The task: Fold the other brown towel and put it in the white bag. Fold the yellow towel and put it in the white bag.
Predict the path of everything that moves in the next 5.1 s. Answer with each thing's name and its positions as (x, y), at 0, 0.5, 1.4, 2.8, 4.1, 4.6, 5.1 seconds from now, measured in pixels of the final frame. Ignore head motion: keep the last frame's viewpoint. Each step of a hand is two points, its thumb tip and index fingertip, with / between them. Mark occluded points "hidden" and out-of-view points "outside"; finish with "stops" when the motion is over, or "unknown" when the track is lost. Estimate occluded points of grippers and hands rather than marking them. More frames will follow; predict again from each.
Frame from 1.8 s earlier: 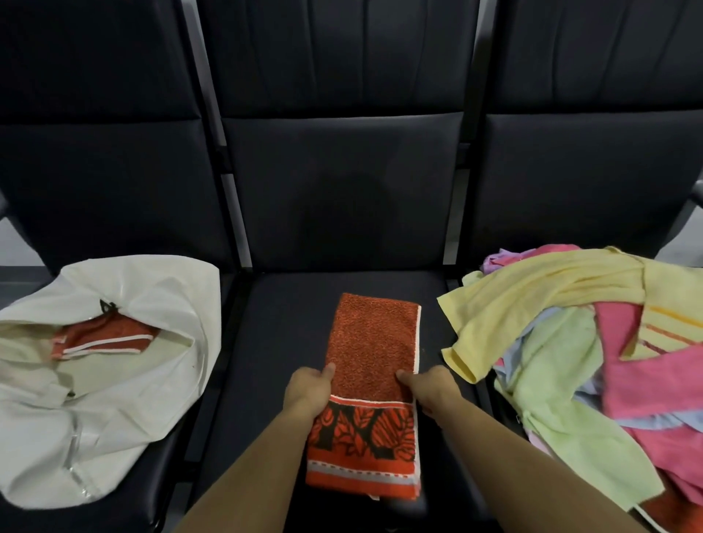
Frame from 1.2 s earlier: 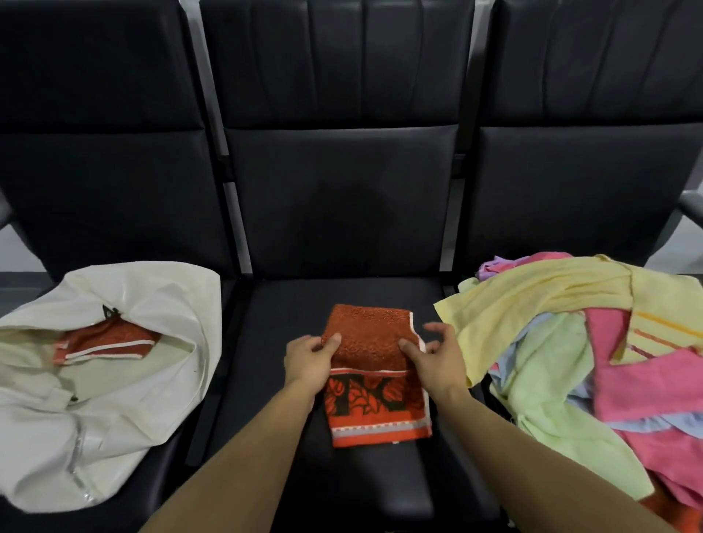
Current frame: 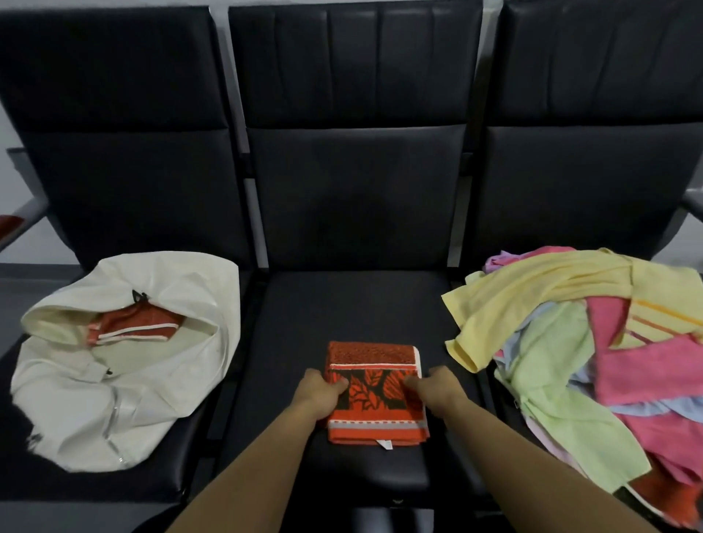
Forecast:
brown towel with orange leaf pattern: (376, 392) (338, 355) (171, 371) (155, 349) (146, 339) stops
left hand: (347, 380)/(325, 381) (296, 334)/(295, 343) (100, 349)/(112, 340) (78, 332)/(86, 341) (334, 294)/(322, 281) (475, 314)/(453, 300) (482, 319)/(475, 332)
right hand: (402, 380)/(420, 385) (348, 330)/(351, 337) (148, 344)/(150, 351) (85, 370)/(154, 380) (384, 300)/(397, 290) (550, 317)/(560, 308) (591, 285)/(600, 288)

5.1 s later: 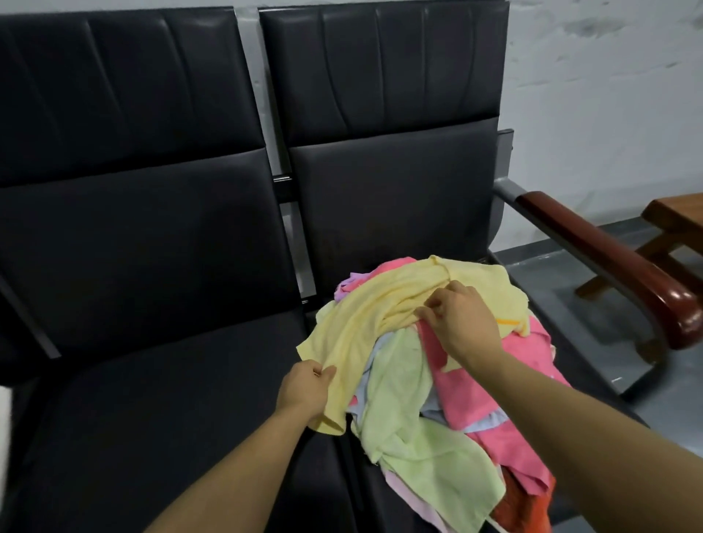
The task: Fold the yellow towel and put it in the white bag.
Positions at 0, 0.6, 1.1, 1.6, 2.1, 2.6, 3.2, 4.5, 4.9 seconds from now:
yellow towel with stripes: (406, 295) (258, 303) (153, 443) (143, 450) (142, 470) outside outside (197, 488) (204, 480)
left hand: (329, 365)/(321, 384) (99, 306)/(110, 327) outside (37, 443)/outside outside outside outside (13, 413)/(7, 422) (316, 449)/(315, 459)
right hand: (416, 306)/(428, 305) (354, 224)/(361, 236) (220, 380)/(236, 357) (152, 361)/(201, 357) (205, 445)/(275, 399) (241, 416)/(313, 402) (256, 434)/(341, 389) (344, 339)/(356, 344) (342, 343)/(347, 347)

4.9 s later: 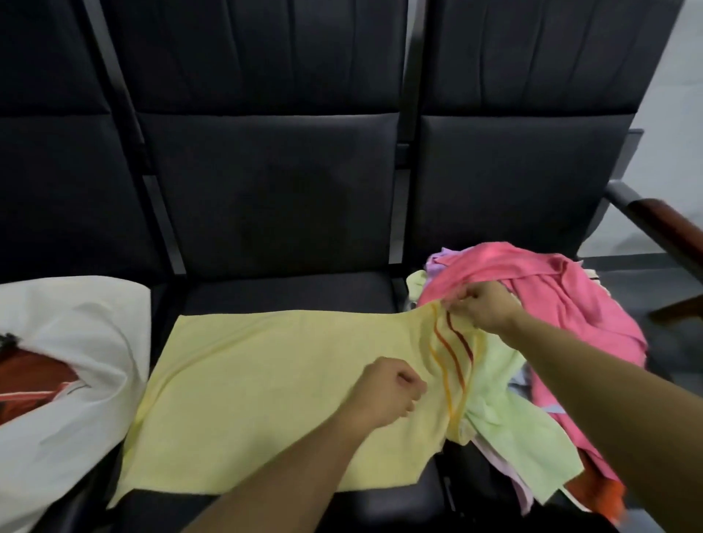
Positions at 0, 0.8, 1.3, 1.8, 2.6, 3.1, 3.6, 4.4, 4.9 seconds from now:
yellow towel with stripes: (305, 396) (305, 397) (307, 403) (314, 407) (383, 395) (333, 398) (287, 386) (306, 385) (296, 386)
left hand: (419, 389)/(419, 397) (446, 421)/(439, 414) (442, 456)/(441, 453) (464, 433)/(439, 451) (531, 499)/(559, 449) (291, 442)/(299, 375) (190, 439)/(198, 387) (239, 361)/(221, 372) (222, 352)/(222, 372)
right hand: (449, 305)/(453, 310) (475, 320)/(468, 309) (483, 306)/(479, 283) (493, 308)/(490, 283) (563, 281)/(561, 270) (384, 244)/(387, 247) (265, 258)/(278, 263) (382, 376)/(415, 376) (378, 364)/(403, 386)

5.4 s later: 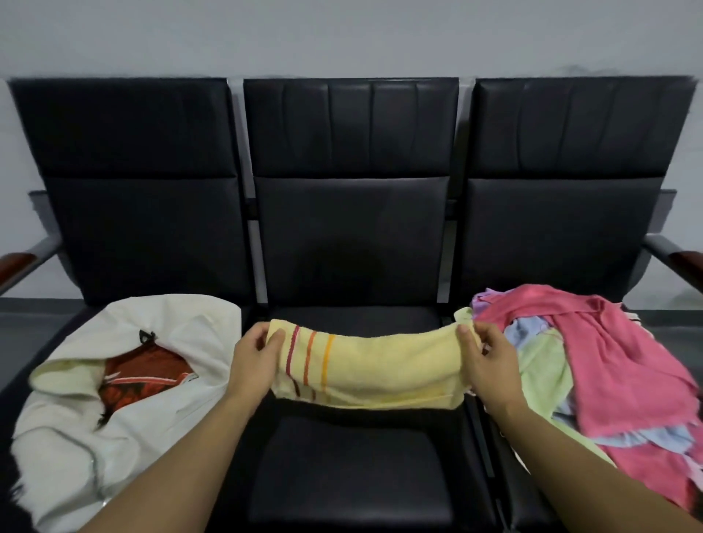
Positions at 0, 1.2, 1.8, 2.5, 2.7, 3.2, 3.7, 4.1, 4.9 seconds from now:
yellow towel with stripes: (368, 368) (336, 422) (345, 428) (351, 415) (349, 410) (371, 395) (389, 399) (388, 391) (394, 416)
left hand: (280, 329)/(285, 328) (281, 434)/(277, 442) (283, 437)/(272, 437) (309, 460)/(301, 403) (339, 419)/(329, 397) (350, 411)/(342, 379) (374, 490)/(374, 465) (369, 448)/(372, 442) (361, 379)/(363, 382)
right hand: (462, 326)/(460, 329) (399, 438)/(399, 434) (458, 455)/(449, 444) (428, 426)/(439, 427) (379, 400)/(380, 377) (389, 417)/(397, 383) (416, 505)/(410, 473) (424, 465)/(424, 455) (422, 380)/(423, 386)

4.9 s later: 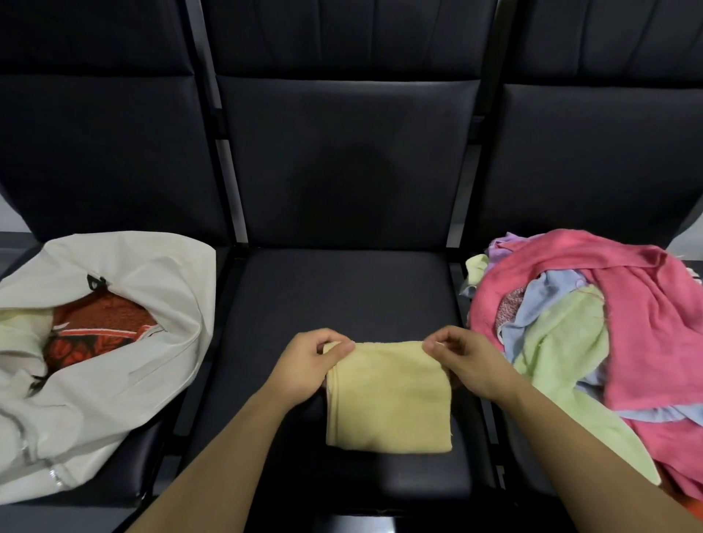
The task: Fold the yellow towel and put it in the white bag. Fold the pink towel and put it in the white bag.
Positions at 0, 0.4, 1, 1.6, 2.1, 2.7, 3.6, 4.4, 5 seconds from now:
yellow towel with stripes: (389, 396) (385, 398) (371, 374) (88, 348) (100, 326) (119, 291) (97, 304) stops
pink towel: (626, 291) (626, 291) (626, 291) (626, 291) (626, 291) (626, 291) (626, 291) (659, 311) (634, 298)
left hand: (350, 342)/(353, 345) (339, 349)/(320, 354) (346, 348)/(327, 350) (27, 320)/(38, 312) (30, 278)/(62, 312) (59, 255)/(76, 279) (387, 302)/(370, 281) (631, 295)/(611, 298) (541, 236)/(540, 251)
right hand: (425, 345)/(426, 351) (427, 342)/(443, 361) (391, 343)/(408, 342) (95, 299)/(99, 300) (128, 260)/(117, 282) (127, 237)/(133, 255) (412, 305)/(424, 284) (670, 292)/(686, 309) (666, 261)/(648, 292)

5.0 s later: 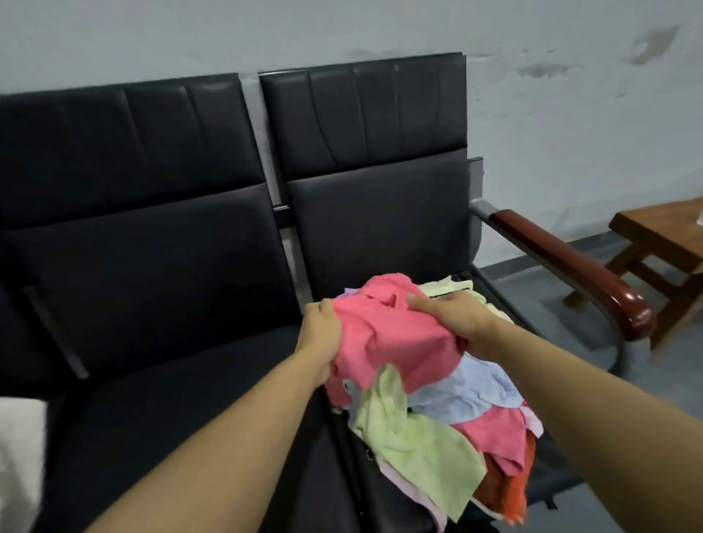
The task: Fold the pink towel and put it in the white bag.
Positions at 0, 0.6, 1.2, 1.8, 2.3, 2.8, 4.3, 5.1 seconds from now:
pink towel: (390, 333) (57, 421) outside outside outside outside outside (122, 477)
left hand: (321, 302)/(334, 311) outside/(3, 334) (84, 531)/(90, 492) outside outside outside outside (140, 420)/(141, 406)
right hand: (402, 298)/(413, 320) (257, 277)/(262, 242) (278, 430)/(276, 403) (296, 509)/(303, 466) (289, 532)/(302, 500) (106, 160)/(162, 123) (241, 531)/(257, 493) (162, 404)/(164, 399)

